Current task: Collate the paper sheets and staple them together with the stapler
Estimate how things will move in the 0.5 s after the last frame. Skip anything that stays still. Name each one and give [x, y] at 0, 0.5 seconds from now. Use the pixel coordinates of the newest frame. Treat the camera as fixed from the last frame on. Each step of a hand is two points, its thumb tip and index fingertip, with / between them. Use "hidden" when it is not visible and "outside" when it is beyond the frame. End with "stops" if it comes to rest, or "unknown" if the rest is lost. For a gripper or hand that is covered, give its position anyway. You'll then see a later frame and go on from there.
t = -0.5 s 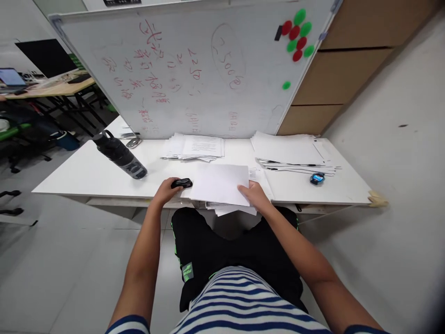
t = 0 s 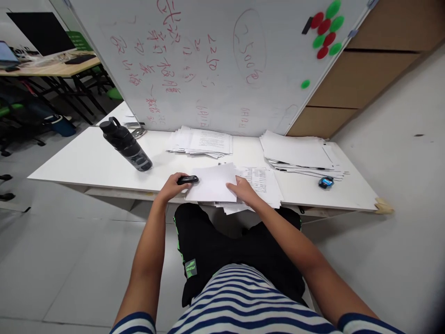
left hand: [191, 183]/[189, 178] [204, 165]/[197, 162]

